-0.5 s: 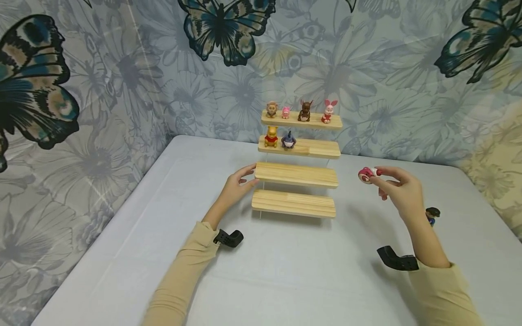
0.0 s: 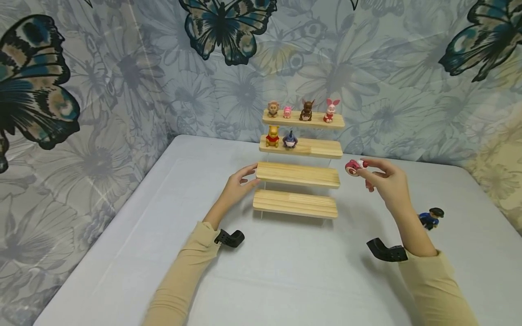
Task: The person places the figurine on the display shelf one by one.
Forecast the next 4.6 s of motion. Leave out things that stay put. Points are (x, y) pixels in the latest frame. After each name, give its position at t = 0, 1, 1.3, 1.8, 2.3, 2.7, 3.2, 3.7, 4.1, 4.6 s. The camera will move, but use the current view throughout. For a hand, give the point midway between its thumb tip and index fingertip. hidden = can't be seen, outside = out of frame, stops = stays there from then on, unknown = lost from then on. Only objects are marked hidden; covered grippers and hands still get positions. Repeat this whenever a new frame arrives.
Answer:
pink bear figurine with white hat: (354, 168) (331, 154) (326, 148) (318, 143) (312, 142) stops
right hand: (371, 166) (344, 151) (338, 145) (333, 137) (327, 138) (325, 137) stops

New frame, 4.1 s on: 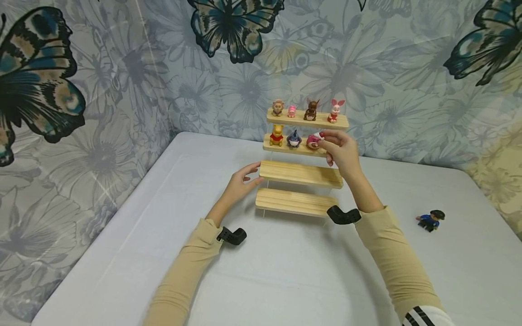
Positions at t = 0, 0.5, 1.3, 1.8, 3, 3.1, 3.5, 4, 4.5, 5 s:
right hand: (327, 136) (326, 135) (332, 136) (346, 139) (401, 156) (405, 159) (409, 165) (434, 167) (454, 180) (459, 208)

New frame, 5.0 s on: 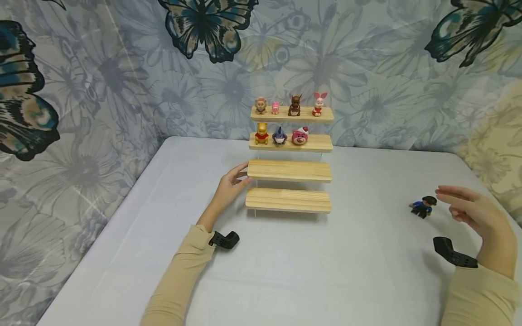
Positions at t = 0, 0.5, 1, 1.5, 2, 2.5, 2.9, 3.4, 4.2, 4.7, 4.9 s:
blue figurine with black cap: (423, 206) (423, 206) (419, 208) (420, 209) (420, 204) (412, 194) (396, 185) (389, 179) (379, 170) (364, 158) (356, 155)
right hand: (448, 194) (443, 201) (438, 205) (433, 208) (435, 204) (426, 192) (411, 183) (402, 178) (387, 166) (373, 155) (367, 152)

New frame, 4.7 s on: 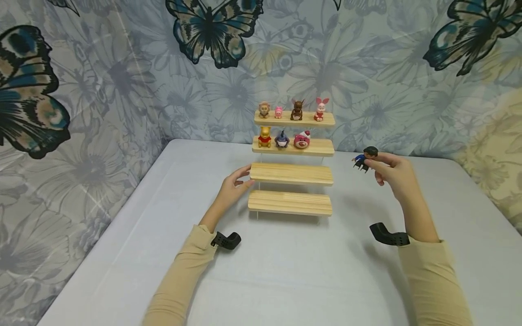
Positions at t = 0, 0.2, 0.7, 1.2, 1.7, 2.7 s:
blue figurine with black cap: (365, 158) (357, 156) (337, 143) (329, 139) (324, 140) hidden
right hand: (373, 159) (367, 156) (345, 143) (337, 137) (331, 136) unknown

